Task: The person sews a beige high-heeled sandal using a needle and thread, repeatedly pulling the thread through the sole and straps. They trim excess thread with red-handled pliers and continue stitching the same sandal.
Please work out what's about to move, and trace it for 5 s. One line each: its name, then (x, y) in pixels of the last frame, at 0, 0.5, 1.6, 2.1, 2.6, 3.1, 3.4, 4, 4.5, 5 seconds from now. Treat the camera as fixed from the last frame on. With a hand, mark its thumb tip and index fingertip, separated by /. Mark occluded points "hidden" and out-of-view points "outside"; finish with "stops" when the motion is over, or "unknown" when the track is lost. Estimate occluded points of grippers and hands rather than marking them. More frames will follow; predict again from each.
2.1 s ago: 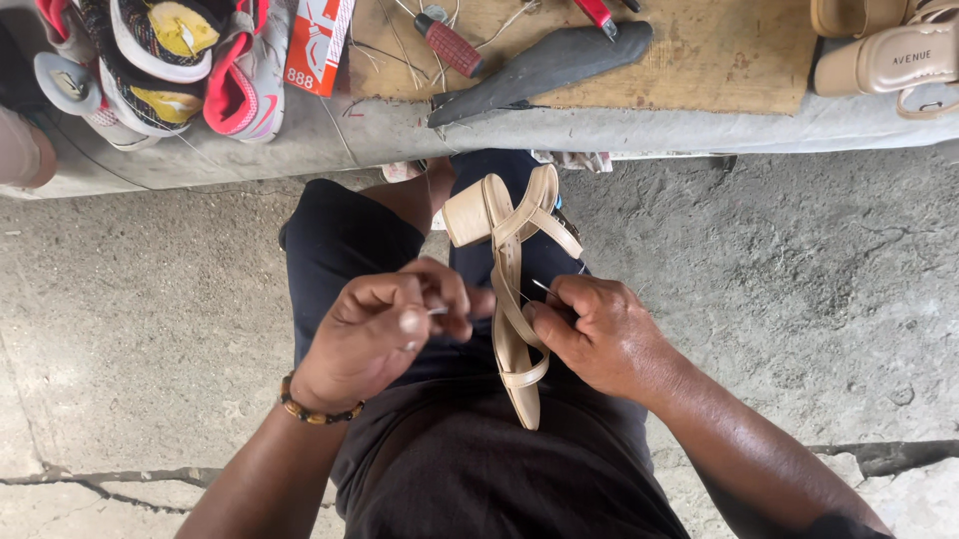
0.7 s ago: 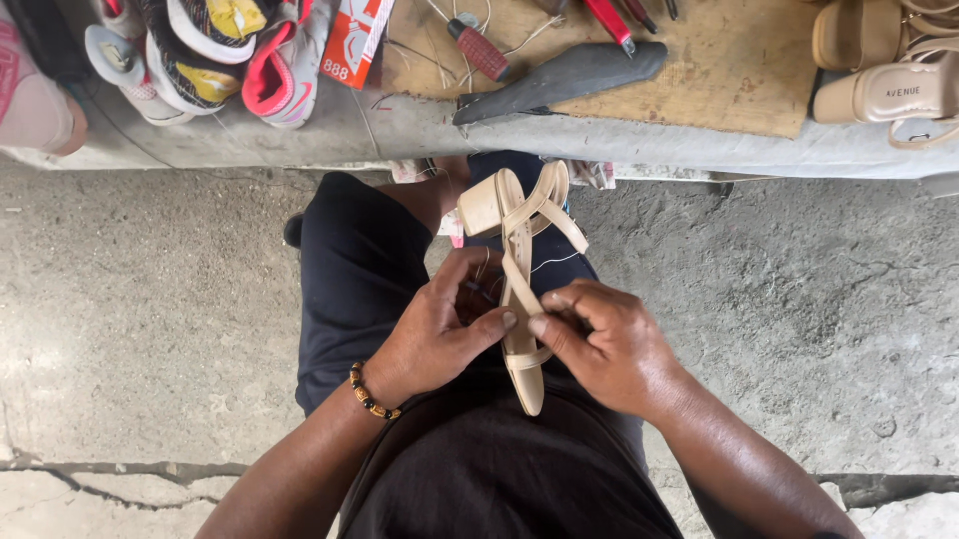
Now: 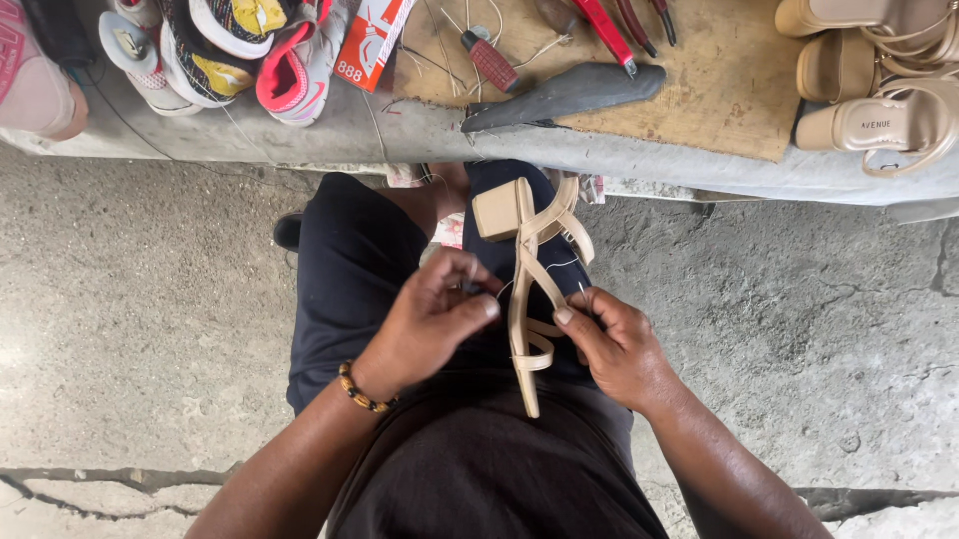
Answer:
beige high-heeled sandal: (526, 281) (547, 289) (559, 291) (559, 290) (559, 291) (533, 286) (526, 287) (521, 290) (520, 289) (521, 282)
wooden-handled sewing awl: (587, 301) (594, 304) hidden hidden hidden (582, 316) (607, 323) (600, 121) (534, 49) (586, 104)
left hand: (497, 304)/(490, 277) (493, 310)/(489, 278) (555, 331)/(550, 279) (554, 332)/(555, 275) (551, 334)/(557, 267) (526, 340)/(523, 276) (514, 339)/(515, 275) (512, 346)/(512, 283) (511, 343)/(512, 277) (518, 337)/(511, 267)
right hand: (559, 313)/(557, 324) (586, 309)/(578, 325) (593, 311)/(582, 322) (592, 308)/(581, 323) (587, 311)/(579, 323) (559, 328)/(555, 336) (605, 298)/(592, 289) (588, 142)/(594, 105) (533, 70)/(534, 33) (583, 120)/(570, 106)

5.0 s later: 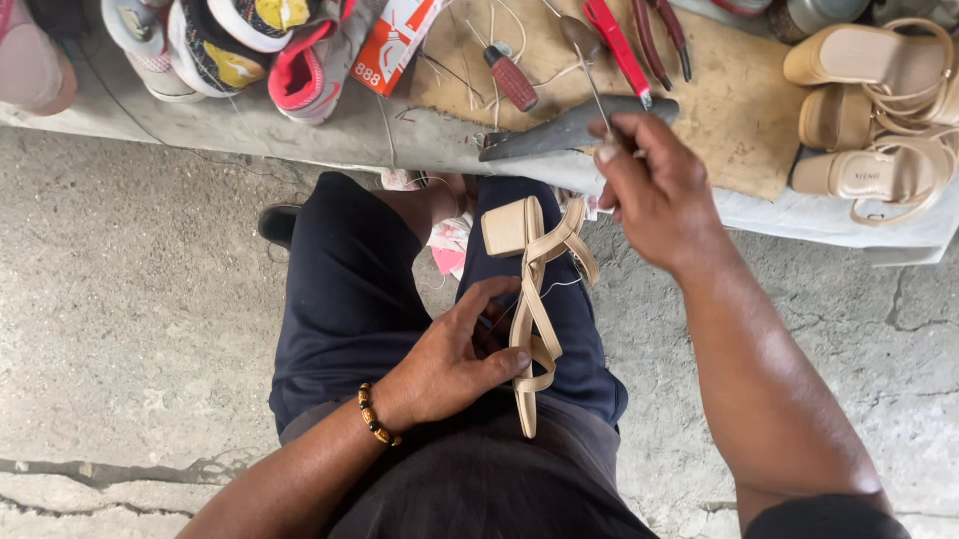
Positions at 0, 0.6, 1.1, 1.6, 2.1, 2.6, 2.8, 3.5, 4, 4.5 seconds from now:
beige high-heeled sandal: (530, 302) (532, 308) (530, 308) (521, 309) (517, 308) (515, 307) (516, 308) (551, 314) (546, 306) (544, 296)
wooden-handled sewing awl: (611, 132) (582, 317) (582, 328) (562, 352) (559, 362) (557, 358) (559, 357) (582, 339) hidden hidden
left hand: (526, 359)/(519, 286) (529, 359)/(529, 282) (523, 356)/(522, 281) (516, 341)/(515, 305) (496, 341)/(501, 304) (491, 338)/(499, 298) (492, 340)/(500, 300) (541, 354)/(528, 317) (536, 369)/(533, 318) (532, 358)/(546, 311)
right hand: (608, 148)/(595, 131) (584, 339)/(555, 310) (602, 353)/(582, 331) (560, 370)/(550, 341) (561, 380)/(541, 339) (559, 364)/(538, 327) (561, 364)/(539, 327) (605, 367)/(581, 330) (596, 366)/(575, 331) (590, 357)/(571, 338)

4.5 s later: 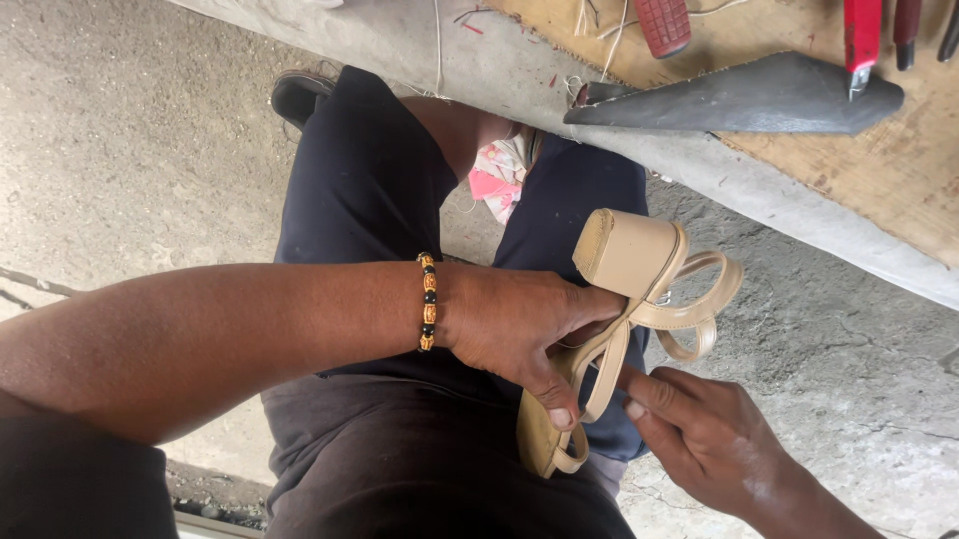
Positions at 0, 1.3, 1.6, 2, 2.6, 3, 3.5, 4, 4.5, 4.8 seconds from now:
beige high-heeled sandal: (605, 338) (630, 344) (622, 349) (624, 353) (603, 399) (584, 477) (583, 473) (572, 423) (468, 333) (523, 325)
wooden-handled sewing awl: hidden hidden (646, 378) (655, 382) (634, 410) hidden hidden hidden (747, 277) (779, 305)
red utility knife: (862, 36) (862, 36) (862, 36) (862, 36) (862, 36) (862, 36) (862, 36) (862, 36) (862, 36) outside
left hand: (569, 429)/(600, 350) (618, 434)/(648, 326) (594, 414)/(592, 342) (602, 429)/(599, 340) (588, 479)/(611, 337) outside/(593, 379) (552, 532)/(597, 373) (550, 450)/(586, 342) (460, 363)/(454, 237) (531, 352)/(538, 294)
right hand: (635, 409)/(618, 377) (663, 398)/(647, 364) (656, 397)/(643, 358) (665, 414)/(646, 364) (646, 438)/(633, 391) (608, 434)/(614, 418) (626, 473)/(610, 443) (585, 425)/(586, 409) (693, 283)/(702, 298) (834, 4)/outside

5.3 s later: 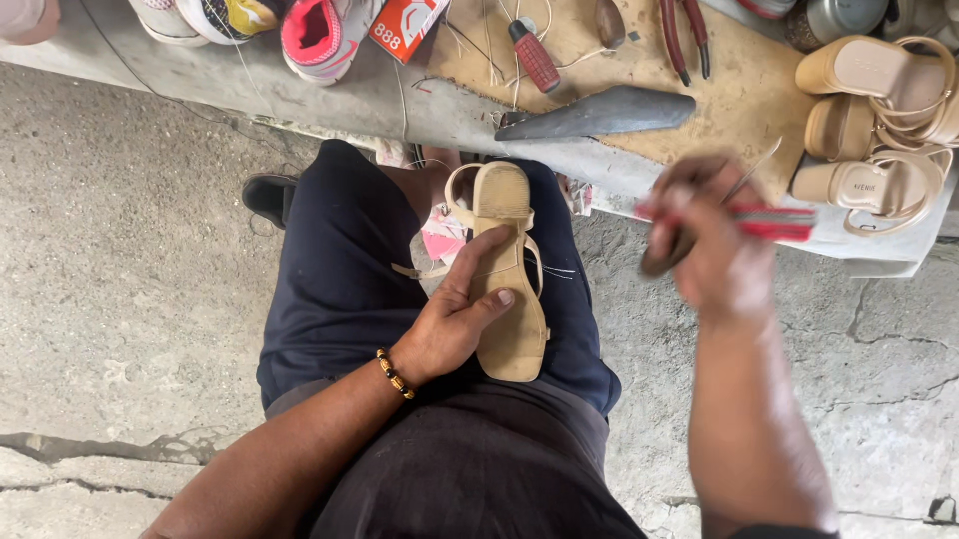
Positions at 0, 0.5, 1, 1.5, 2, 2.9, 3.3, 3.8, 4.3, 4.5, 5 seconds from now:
beige high-heeled sandal: (503, 273) (511, 285) (495, 339) (509, 309) (504, 296) (499, 303) (498, 307) stops
wooden-handled sewing awl: (689, 237) (621, 330) (633, 315) (633, 290) hidden hidden hidden hidden hidden hidden hidden
red utility knife: (737, 222) (654, 303) (642, 306) (646, 269) (591, 307) (553, 304) (552, 314) (550, 322) (551, 336) (549, 343) (543, 361)
left hand: (507, 292)/(507, 233) (511, 303)/(514, 232) (474, 305)/(521, 264) (467, 291)/(464, 218) (505, 195)/(532, 186) (492, 209)/(525, 193) (493, 217)/(526, 201) (493, 220)/(525, 203) stops
right hand: (665, 191)/(671, 180) (614, 290)/(608, 268) (628, 283)/(594, 253) (654, 233)/(626, 224) (554, 284)/(554, 267) (512, 286)/(513, 272) (515, 296)/(513, 280) (518, 302)/(516, 285) (519, 314)/(517, 297) (517, 319)/(514, 302) (514, 327)/(512, 310)

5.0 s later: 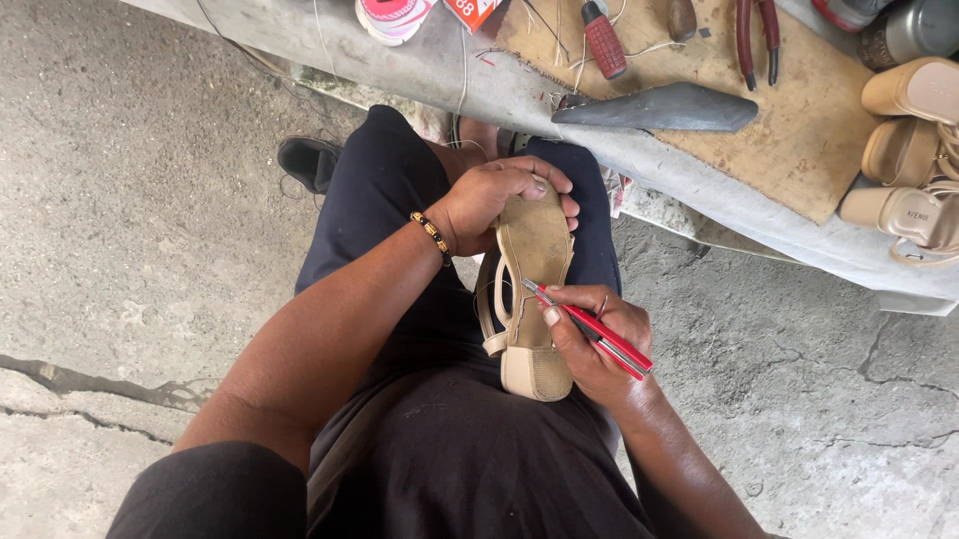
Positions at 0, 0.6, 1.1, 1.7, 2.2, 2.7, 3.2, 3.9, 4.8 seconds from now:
red utility knife: (595, 329) (592, 338) (603, 317) (609, 316) (604, 324) (603, 323) (590, 353) (603, 329) (705, 255)
right hand: (552, 304)/(551, 287) (551, 312)/(550, 294) (551, 300)/(549, 282) (568, 292)/(570, 274) (561, 288)/(564, 272) (564, 287)/(566, 272) (552, 312)/(547, 301) (556, 308)/(558, 285) (661, 230)/(665, 209)

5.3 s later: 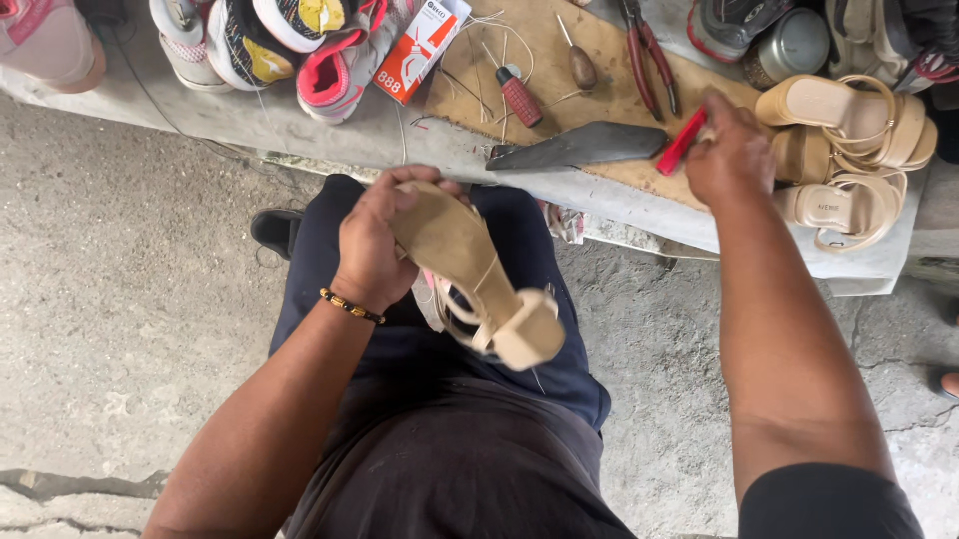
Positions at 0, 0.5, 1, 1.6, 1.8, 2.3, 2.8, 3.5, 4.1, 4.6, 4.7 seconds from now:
beige high-heeled sandal: (474, 275) (471, 254) (477, 258) (512, 332) (509, 325) (516, 329) (524, 327) (509, 321) (520, 330) (555, 329) (551, 325)
wooden-handled sewing awl: hidden (518, 293) (626, 304) (609, 270) (593, 272) (599, 338) (605, 345) (557, 363) (564, 364) (593, 359) (589, 356)
left hand: (410, 203)/(433, 179) (429, 206)/(440, 171) (404, 209)/(411, 171) (485, 357)/(478, 276) (488, 348)/(488, 278) (482, 346)/(496, 286) (519, 374)/(516, 305) (500, 358)/(508, 300) (517, 366)/(523, 318) (555, 379)/(544, 332) (559, 375)/(546, 332)
right hand: (706, 148)/(696, 97) (508, 295)/(508, 277) (587, 303)/(599, 280) (552, 277)/(576, 239) (548, 273)/(565, 221) (551, 341)/(546, 315) (566, 337)/(565, 314) (557, 374)/(538, 338) (577, 370)/(547, 345) (605, 369)/(580, 342) (602, 364)/(575, 343)

